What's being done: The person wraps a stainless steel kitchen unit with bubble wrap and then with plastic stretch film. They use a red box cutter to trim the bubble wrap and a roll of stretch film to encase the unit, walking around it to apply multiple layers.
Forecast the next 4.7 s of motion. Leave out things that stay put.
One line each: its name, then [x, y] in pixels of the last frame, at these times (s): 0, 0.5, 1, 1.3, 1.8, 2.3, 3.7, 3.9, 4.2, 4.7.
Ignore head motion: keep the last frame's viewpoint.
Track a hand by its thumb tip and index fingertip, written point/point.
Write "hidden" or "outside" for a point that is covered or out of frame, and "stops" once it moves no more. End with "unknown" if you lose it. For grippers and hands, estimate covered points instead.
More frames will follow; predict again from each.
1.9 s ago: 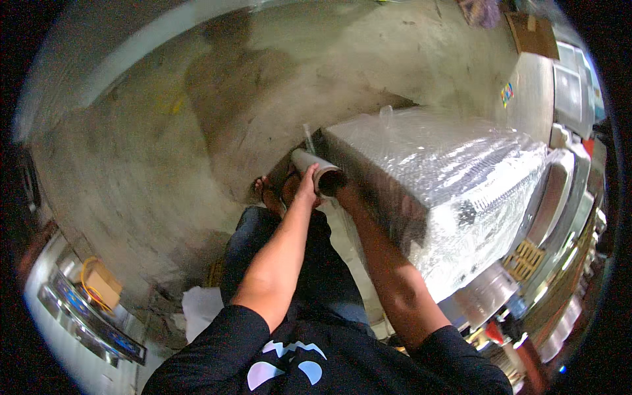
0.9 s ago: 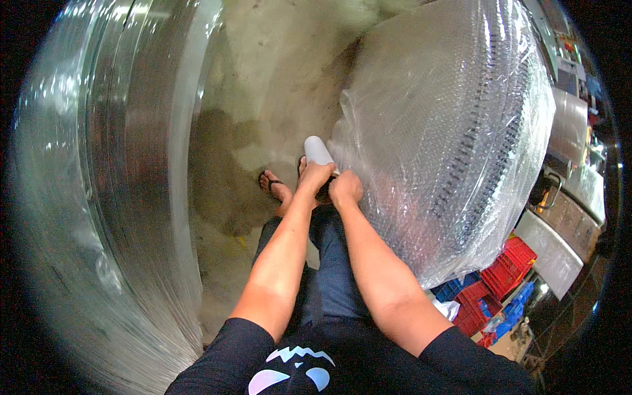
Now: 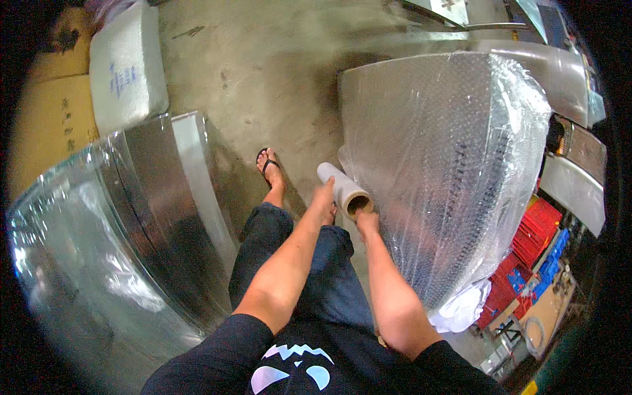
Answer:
roll of clear stretch film: [344, 190] [328, 167] [343, 149] [336, 123] [337, 92] [345, 66] [376, 32] [381, 36] [374, 32] [380, 40]
left hand: [341, 182]/[337, 190] [346, 174]/[331, 180] [348, 143]/[344, 147] [335, 114]/[329, 133] [344, 111]/[325, 110] [348, 64]/[340, 79] [371, 36]/[351, 30] [380, 38]/[360, 25] [367, 39]/[344, 28] [374, 47]/[358, 33]
right hand: [355, 210]/[360, 213] [351, 189]/[353, 182] [354, 180]/[357, 183] [352, 144]/[360, 149] [354, 118]/[360, 116] [352, 79]/[359, 90] [363, 28]/[371, 40] [364, 29]/[370, 41] [372, 28]/[369, 35] [383, 39]/[379, 46]

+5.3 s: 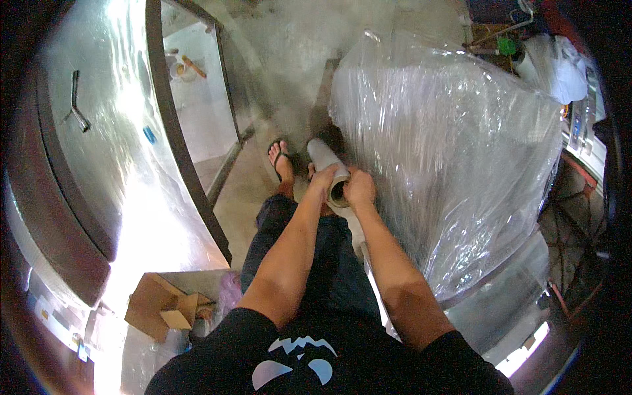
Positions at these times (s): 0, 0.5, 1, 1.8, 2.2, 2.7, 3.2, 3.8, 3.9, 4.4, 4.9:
roll of clear stretch film: [328, 170] [315, 162] [321, 136] [311, 84] [340, 47] [357, 21] [385, 26] [431, 24] [442, 34] [455, 37] [462, 46]
left hand: [333, 163]/[332, 168] [317, 152]/[325, 159] [303, 125]/[319, 128] [312, 73]/[315, 89] [338, 37]/[340, 57] outside/[359, 23] [385, 15]/[371, 22] [452, 30]/[438, 31] [464, 32]/[455, 32] [454, 14]/[450, 27] [459, 23]/[456, 34]
right hand: [349, 184]/[352, 171] [339, 177]/[345, 170] [336, 149]/[344, 147] [332, 97]/[341, 90] [349, 69]/[356, 70] [362, 33]/[361, 41] [376, 33]/[372, 41] [415, 30]/[413, 39] [421, 36]/[414, 42] [456, 34]/[441, 43] [458, 43]/[448, 40]

